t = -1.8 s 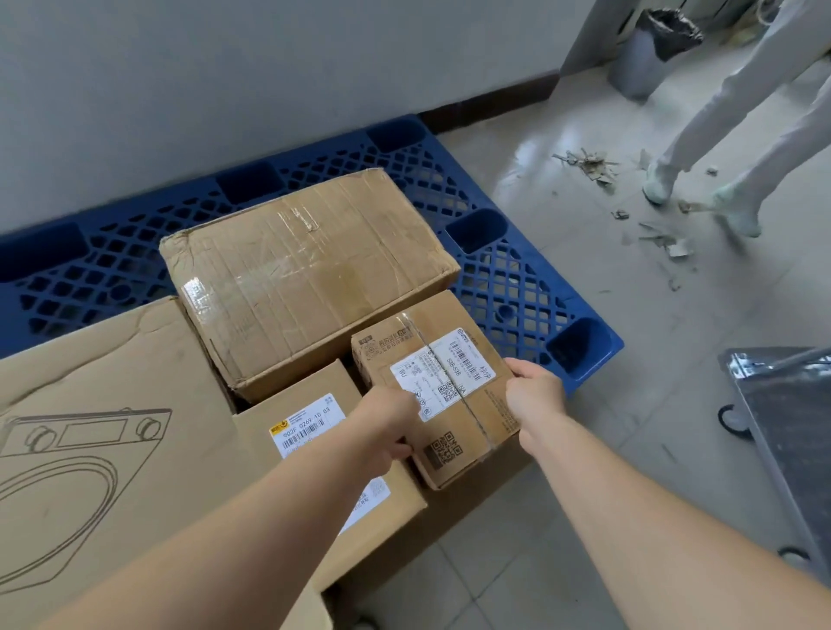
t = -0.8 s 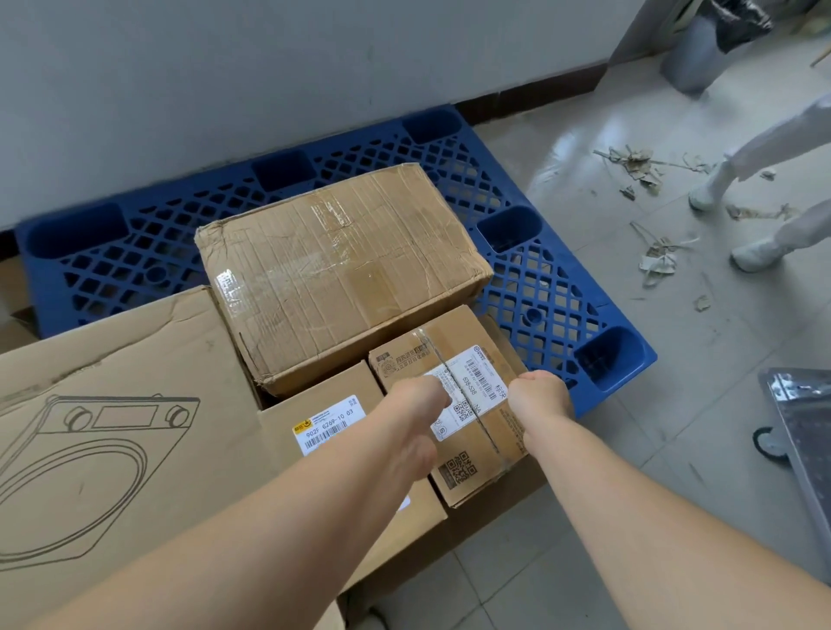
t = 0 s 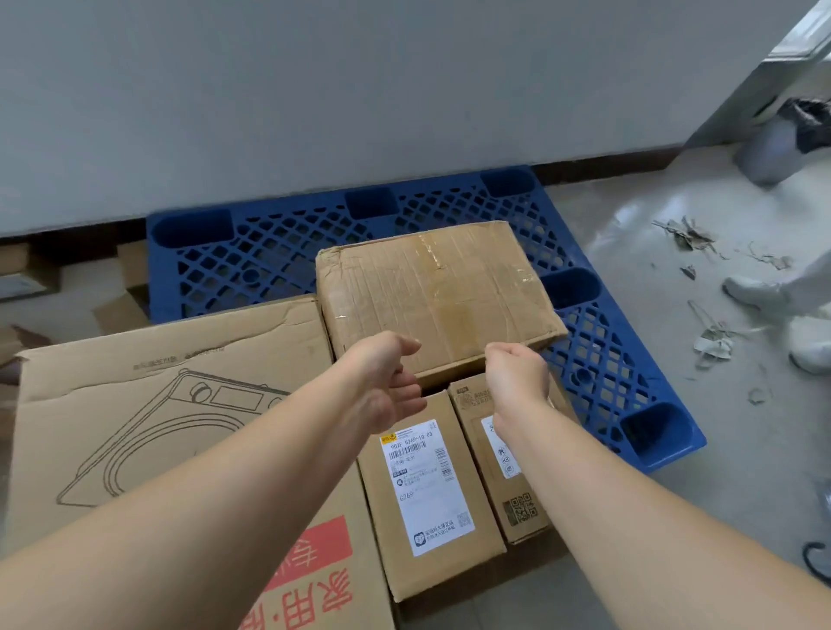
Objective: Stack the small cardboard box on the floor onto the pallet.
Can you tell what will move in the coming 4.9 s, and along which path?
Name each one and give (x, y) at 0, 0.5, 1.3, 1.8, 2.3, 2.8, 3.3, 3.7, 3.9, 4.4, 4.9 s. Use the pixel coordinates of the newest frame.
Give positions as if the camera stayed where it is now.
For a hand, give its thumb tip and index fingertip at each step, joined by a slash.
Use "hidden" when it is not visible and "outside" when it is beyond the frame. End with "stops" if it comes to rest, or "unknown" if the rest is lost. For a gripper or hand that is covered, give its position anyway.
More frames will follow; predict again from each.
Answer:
left hand: (423, 351)/(421, 370) (56, 363)/(83, 384) outside outside outside outside outside outside outside outside outside
right hand: (497, 350)/(485, 344) (199, 327)/(201, 337) outside outside outside outside outside outside outside outside (64, 349)/(46, 380)

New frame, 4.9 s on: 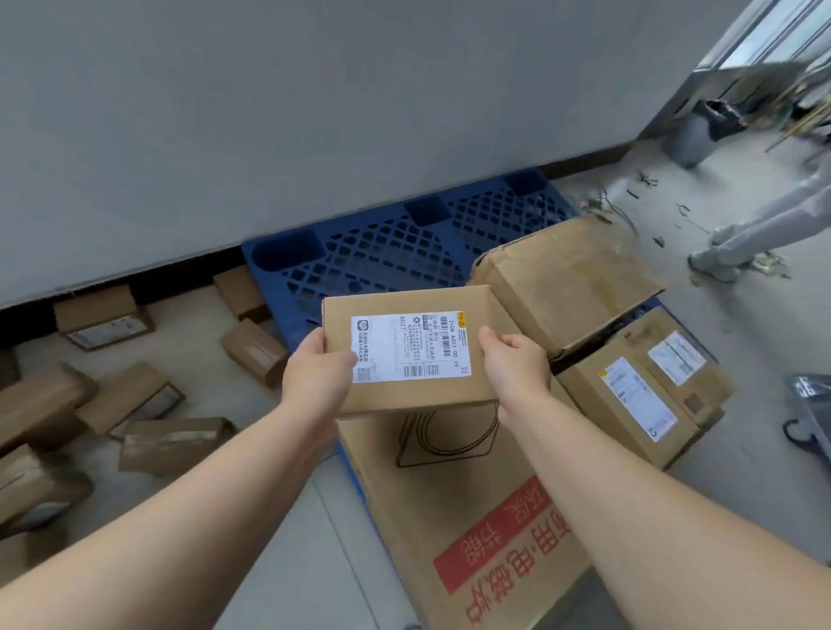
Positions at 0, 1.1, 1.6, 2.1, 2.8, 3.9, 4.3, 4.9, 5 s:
small cardboard box with white label: (410, 348) (505, 325) (508, 321) (515, 314) stops
small cardboard box with white label: outside outside outside outside outside outside outside (3, 588) (10, 584)
left hand: (347, 359)/(360, 330) (479, 281)/(470, 260) (488, 274)/(479, 254) (475, 265)/(461, 245) (200, 286)/(174, 281) outside outside outside outside
right hand: (488, 326)/(483, 349) (552, 350)/(545, 354) (558, 345)/(559, 349) (570, 314)/(577, 320) (368, 252)/(361, 272) outside outside outside (2, 590)/outside

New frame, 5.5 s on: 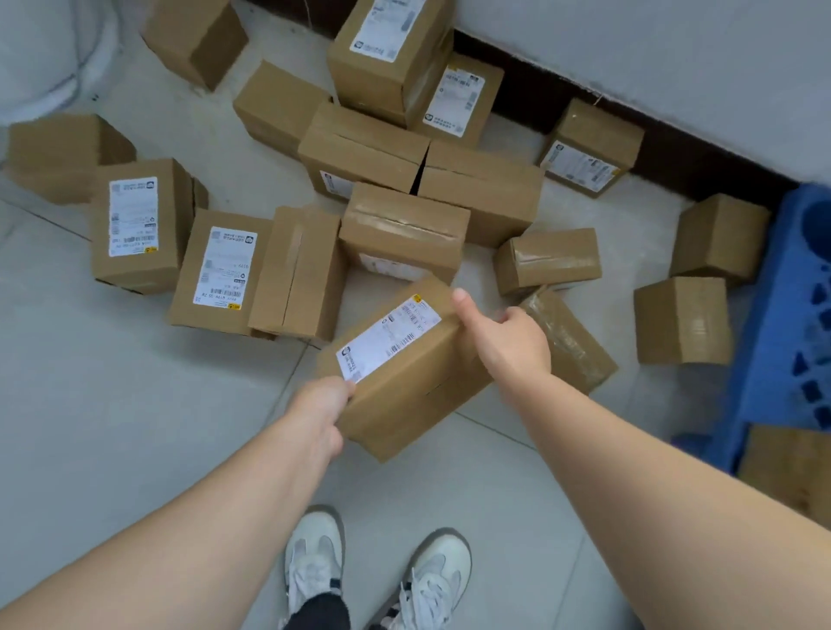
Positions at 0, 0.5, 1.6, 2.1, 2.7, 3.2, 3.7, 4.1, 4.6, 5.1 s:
small cardboard box with white label: (396, 364) outside outside outside outside stops
left hand: (357, 390)/(357, 378) (763, 284)/(760, 224) outside outside outside outside outside outside (96, 43)/(123, 46) (188, 234)/(201, 227)
right hand: (463, 287)/(492, 314) outside unknown

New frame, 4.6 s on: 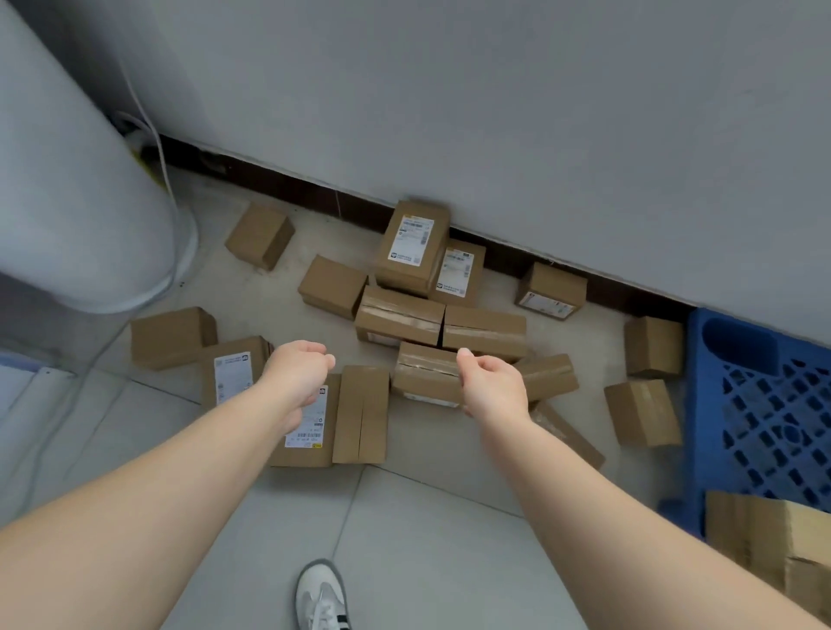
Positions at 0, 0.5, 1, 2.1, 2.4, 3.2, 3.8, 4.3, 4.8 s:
small cardboard box with white label: (361, 414) (361, 414) (370, 411) (532, 349) (676, 407) outside outside outside outside
left hand: (324, 356)/(324, 345) (316, 414)/(316, 403) (337, 437)/(342, 422) (494, 280)/(472, 260) (663, 316)/(621, 281) outside outside outside outside
right hand: (467, 346)/(463, 373) (391, 392)/(388, 405) (375, 423)/(384, 419) (614, 371)/(589, 381) (828, 470)/(768, 465) outside outside outside outside

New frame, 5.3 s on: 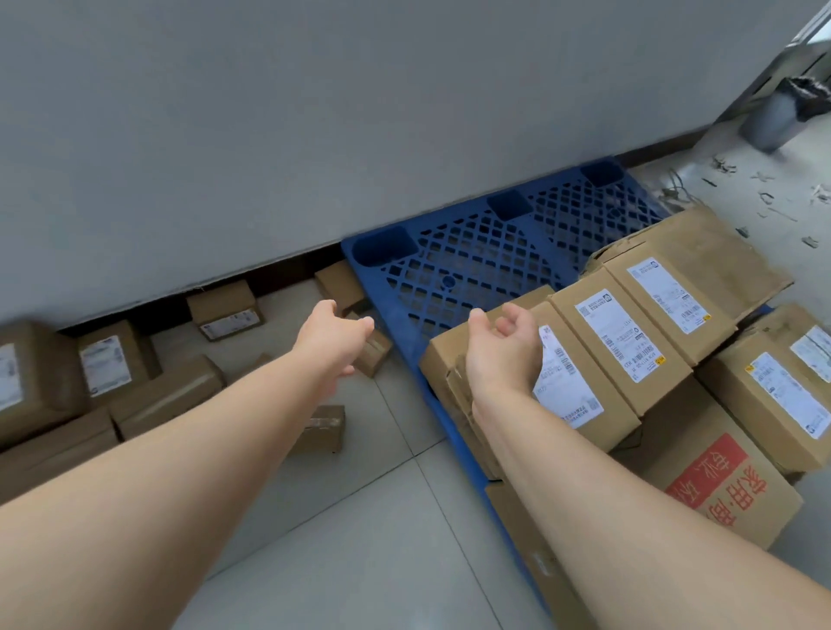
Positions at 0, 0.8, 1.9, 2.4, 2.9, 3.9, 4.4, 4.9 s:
small cardboard box with white label: hidden outside outside outside outside (202, 333) (471, 327) (676, 369)
left hand: (363, 315)/(328, 296) outside outside outside outside (88, 329)/(82, 326) (428, 311)/(382, 258) (653, 316)/(601, 286)
right hand: (483, 307)/(506, 299) (44, 350)/(89, 332) outside outside outside (240, 329)/(259, 303) (556, 341)/(559, 323) outside

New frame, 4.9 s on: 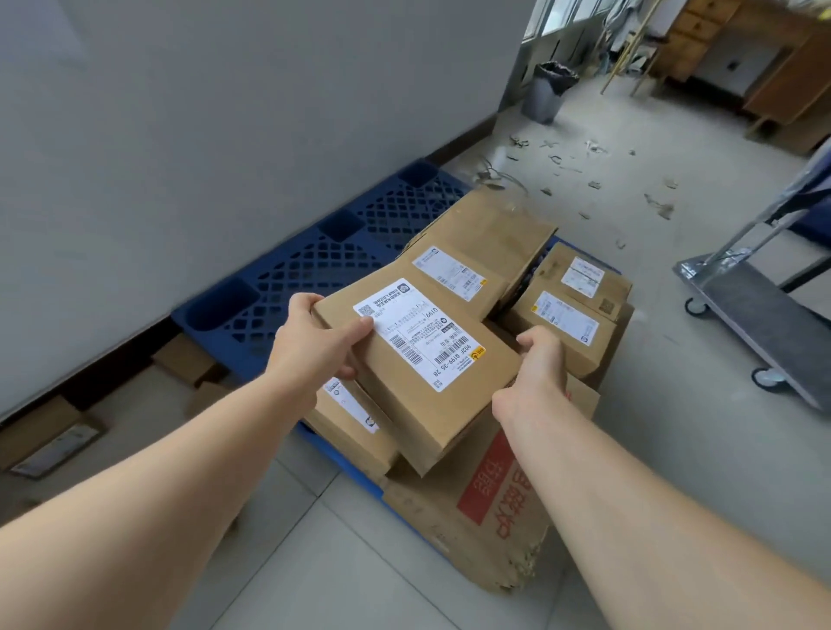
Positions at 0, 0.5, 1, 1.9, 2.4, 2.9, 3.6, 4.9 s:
small cardboard box with white label: (418, 346) (533, 331) (579, 336) (546, 337) (546, 338) (546, 337) (547, 332) hidden
left hand: (371, 313)/(333, 300) (482, 313)/(458, 299) (523, 320)/(508, 313) (496, 326)/(485, 323) (494, 330)/(485, 329) (487, 331)/(483, 326) (471, 322)/(471, 311) outside
right hand: (512, 335)/(513, 349) (607, 341)/(596, 341) (637, 352)/(633, 357) (597, 355)/(598, 359) (589, 379)/(593, 374) (589, 379)/(597, 371) (575, 344)/(577, 338) outside

